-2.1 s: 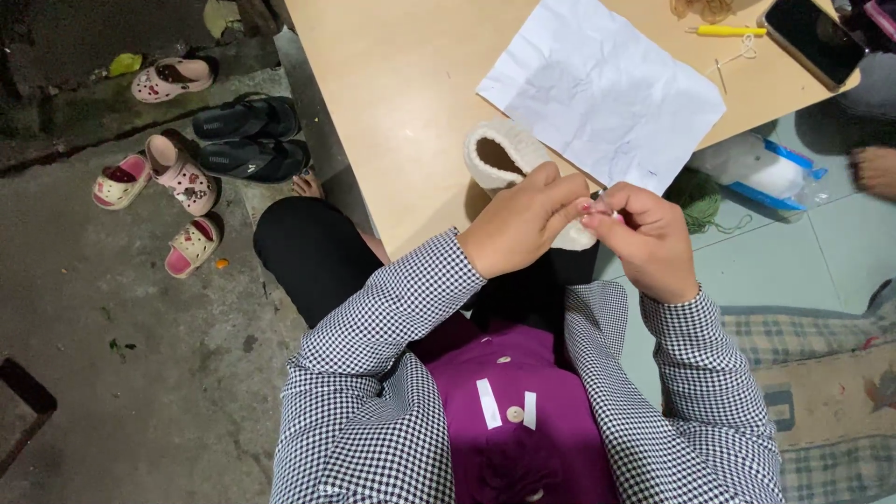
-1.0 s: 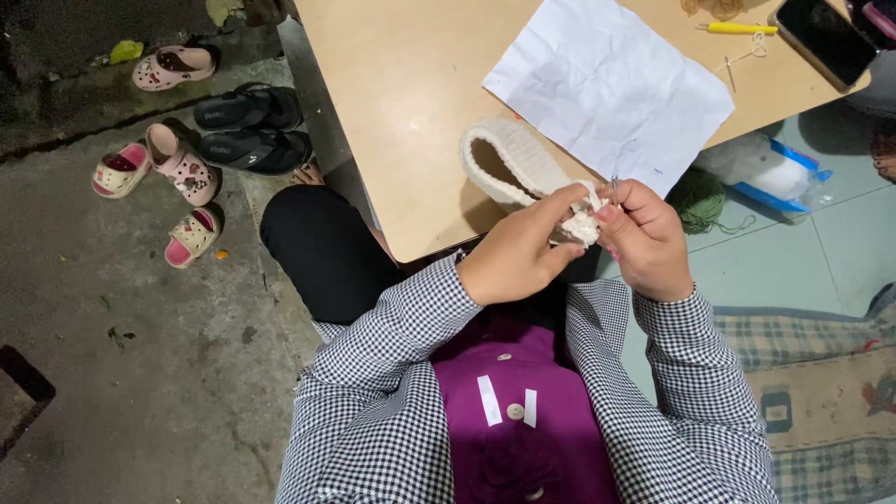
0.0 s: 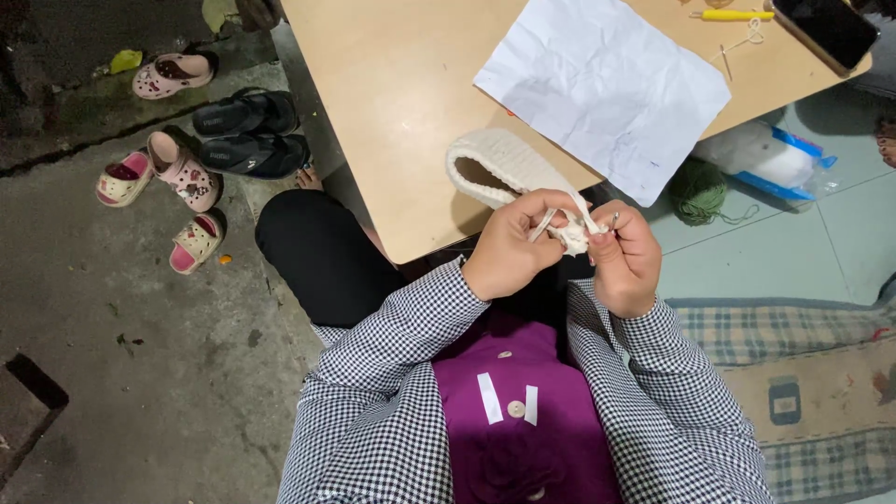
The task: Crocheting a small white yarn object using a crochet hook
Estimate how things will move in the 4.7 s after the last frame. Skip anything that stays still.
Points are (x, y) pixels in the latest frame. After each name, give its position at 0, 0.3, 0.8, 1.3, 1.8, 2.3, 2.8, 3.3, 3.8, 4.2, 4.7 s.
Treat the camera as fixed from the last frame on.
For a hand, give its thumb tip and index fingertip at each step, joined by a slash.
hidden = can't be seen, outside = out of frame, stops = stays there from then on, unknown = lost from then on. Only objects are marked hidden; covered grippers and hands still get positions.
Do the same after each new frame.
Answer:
white crocheted piece: (515, 171) (513, 169) (515, 171) (518, 173) (517, 191) (505, 178) (486, 178) (494, 179) (510, 153) (520, 185) (487, 130)
pink-handled crochet hook: (610, 230) (611, 232) (606, 227) (603, 230) (575, 282) (559, 280) (569, 258) (545, 280) (589, 219) (593, 193) (593, 172)
left hand: (566, 245)/(580, 203) (558, 247)/(579, 212) (547, 251)/(579, 216) (560, 240)/(585, 210) (550, 270)/(542, 186) (524, 255)/(545, 184) (531, 244)/(535, 173) (520, 245)/(517, 179) (538, 228)/(555, 130) (513, 178)/(511, 181) (569, 214)/(581, 167)
right hand: (597, 225)/(590, 237) (598, 231)/(589, 242) (593, 229)/(589, 242) (602, 230)/(598, 241) (570, 283)/(580, 267) (555, 267)/(559, 269) (552, 257)/(567, 255) (541, 271)/(541, 269) (587, 207)/(593, 192) (561, 201)/(562, 183) (570, 183)/(577, 189)

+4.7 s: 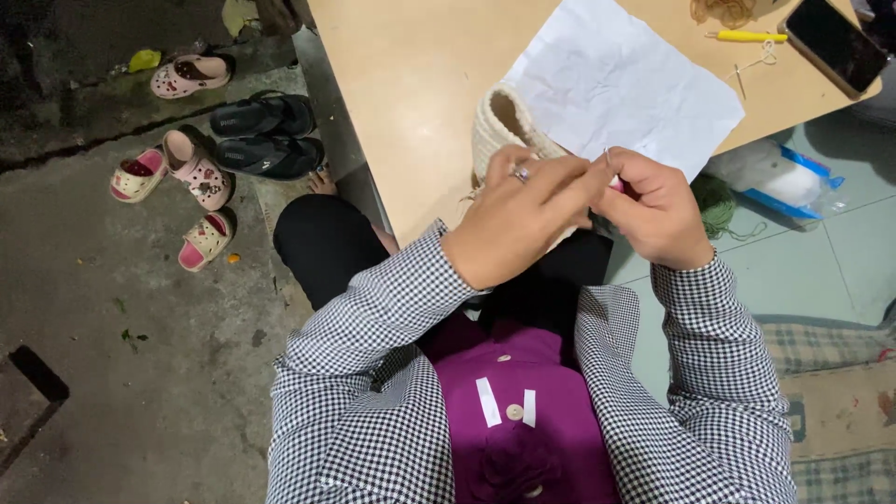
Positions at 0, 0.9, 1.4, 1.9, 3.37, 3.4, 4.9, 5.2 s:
white crocheted piece: (512, 137) (545, 202) (542, 201) (494, 149) (518, 189) (518, 186) (487, 173) (488, 175)
pink-handled crochet hook: (615, 181) (609, 176) (608, 175) (604, 179) (574, 246) (578, 248) (608, 215) (603, 229)
left hand: (591, 220)/(606, 175) (553, 161)/(560, 162) (557, 151)/(549, 160) (572, 193)/(574, 165) (532, 239)/(529, 211) (534, 242)/(533, 215) (553, 227)/(552, 187) (549, 243)/(555, 201)
right hand: (591, 191)/(597, 197) (571, 195)/(593, 154) (578, 189)/(593, 156) (579, 191)/(590, 167) (550, 248)/(552, 236) (551, 255)/(554, 237) (581, 238)/(567, 192) (582, 225)/(574, 227)

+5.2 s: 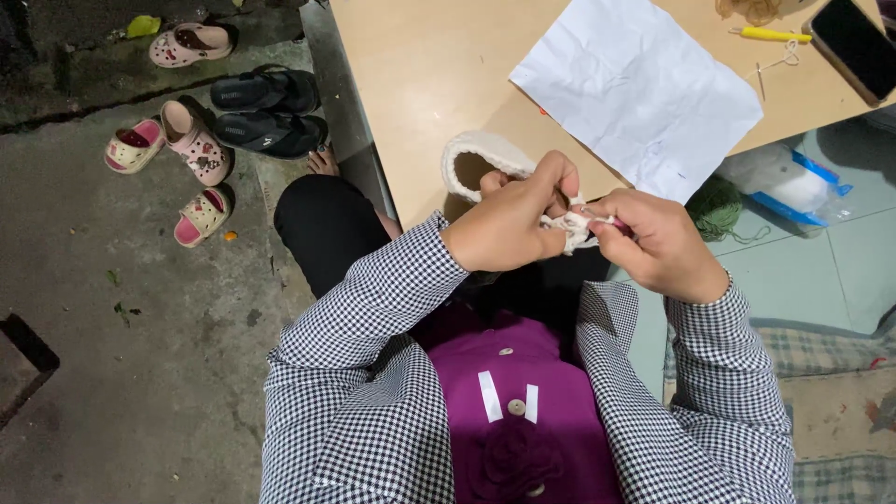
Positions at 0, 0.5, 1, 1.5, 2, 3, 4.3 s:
white crocheted piece: (501, 165) (514, 165) (512, 172) (512, 167) (501, 168) (490, 155) (471, 153)
pink-handled crochet hook: (616, 227) (618, 219) (612, 225) (609, 212) (607, 218) (601, 210) (574, 245)
left hand: (560, 238)/(569, 196) (564, 241)/(560, 219) (559, 238)/(562, 236) (556, 220)/(563, 212) (561, 220)/(552, 226) (547, 203)/(547, 204) (536, 234)/(541, 233)
right hand: (594, 222)/(586, 223) (601, 220)/(594, 221) (591, 229)/(586, 228) (577, 234)/(589, 208) (575, 208)/(581, 218) (571, 213)/(576, 192) (549, 243)/(554, 233)

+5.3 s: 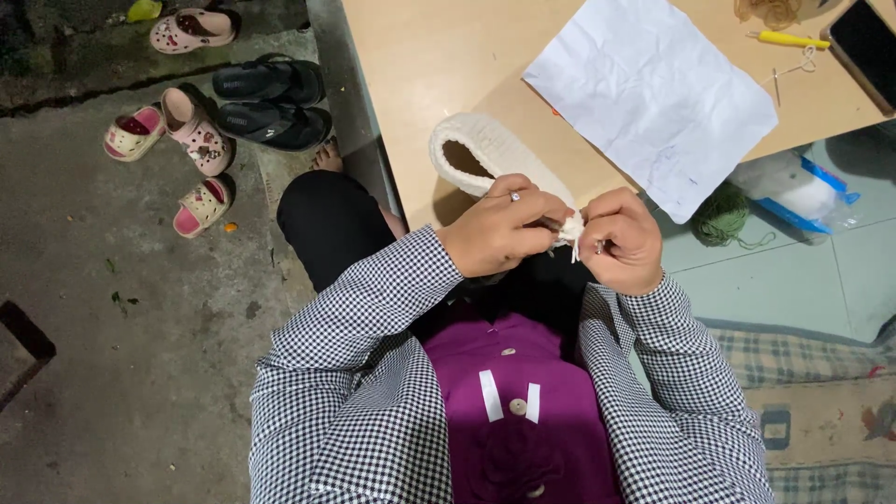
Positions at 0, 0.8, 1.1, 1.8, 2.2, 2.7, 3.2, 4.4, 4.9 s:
white crocheted piece: (501, 160) (503, 148) (496, 147) (494, 150) (495, 156) (495, 157) (490, 168) (506, 182) (505, 183)
pink-handled crochet hook: (602, 248) (617, 219) (612, 205) (608, 217) (593, 228) (592, 228) (595, 227) hidden hidden
left hand: (560, 237)/(548, 240) (576, 213)/(583, 199) (570, 200)/(571, 195) (567, 211)/(570, 201) (563, 215)/(568, 216) (556, 218)/(571, 213) (565, 224)/(571, 219) (577, 238)/(571, 238) (572, 238)/(575, 222)
right hand: (576, 229)/(583, 245) (632, 235)/(636, 186) (608, 218)/(606, 189) (616, 221)/(601, 201) (657, 245)/(601, 223) (648, 261)/(602, 223) (652, 272)/(607, 225) (622, 262)/(593, 229) (617, 260)/(601, 231)

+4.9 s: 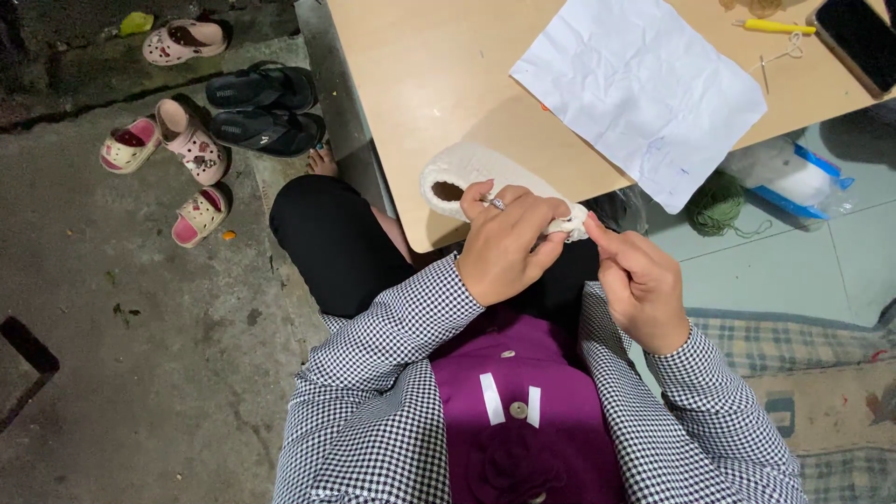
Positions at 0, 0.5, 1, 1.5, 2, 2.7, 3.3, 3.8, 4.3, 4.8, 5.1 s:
white crocheted piece: (493, 179) (497, 174) (499, 167) (511, 173) (502, 185) (493, 171) (509, 173) (484, 191) (490, 187) (486, 184) (486, 179)
pink-handled crochet hook: hidden (597, 242) (594, 239) (598, 244) (587, 260) (573, 242) (598, 240) (569, 264) (595, 263) (620, 261) (596, 246)
left hand: (561, 232)/(563, 216) (561, 233)/(564, 211) (559, 229)/(563, 212) (552, 238)/(552, 218) (585, 280)/(541, 248) (534, 242)/(528, 253) (522, 256)/(522, 248) (549, 255)/(532, 214) (556, 243)/(548, 224) (554, 247)/(552, 230) (525, 252)/(547, 225)
right hand: (606, 252)/(589, 223) (604, 246)/(586, 220) (597, 241)/(583, 217) (605, 258)/(592, 209) (590, 262)/(574, 267) (579, 256)/(581, 191) (597, 244)/(579, 206) (572, 270)/(560, 231) (599, 262)/(581, 226) (627, 269)/(591, 247) (616, 274)/(598, 240)

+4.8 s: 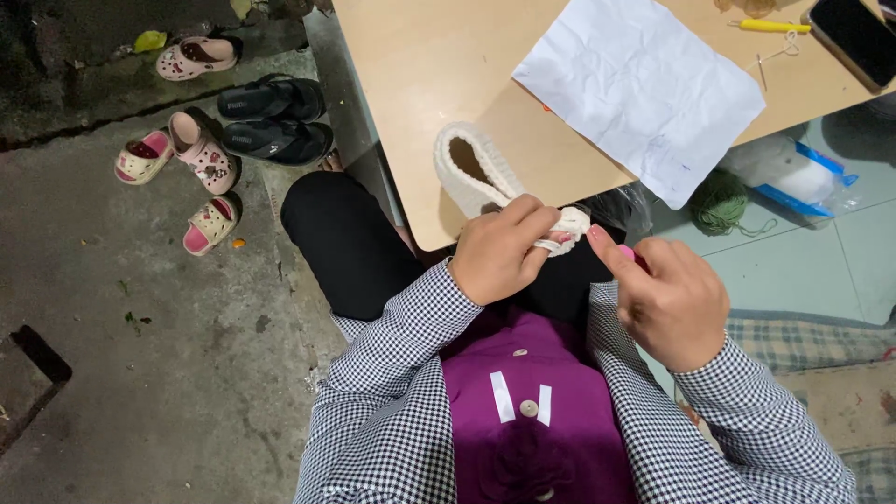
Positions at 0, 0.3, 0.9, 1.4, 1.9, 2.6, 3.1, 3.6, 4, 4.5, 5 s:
white crocheted piece: (490, 179) (491, 175) (491, 186) (505, 207) (531, 203) (451, 125) (458, 135) (452, 142) (440, 146) (437, 163) (467, 190)
pink-handled crochet hook: (623, 252) (599, 237) (589, 217) (569, 192) (574, 175) (535, 169) (570, 176) (565, 182) (567, 189) (556, 190) (564, 178)
left hand: (558, 239)/(556, 223) (530, 245)/(551, 219) (512, 229)/(520, 202) (476, 117)/(499, 119) (538, 207)/(552, 108) (519, 175)/(515, 110) (535, 171)/(541, 161) (538, 187)/(539, 164) (510, 184)/(527, 168) (508, 168)/(524, 156) (508, 155)/(510, 149)
right hand: (630, 260)/(594, 239) (619, 264)/(600, 231) (593, 232)/(585, 191) (572, 210)/(562, 176) (581, 194)/(569, 159) (539, 182)/(527, 145) (564, 176)/(563, 136) (564, 188)/(560, 151) (565, 192)/(555, 156) (563, 201)/(545, 168) (567, 178)/(559, 141)

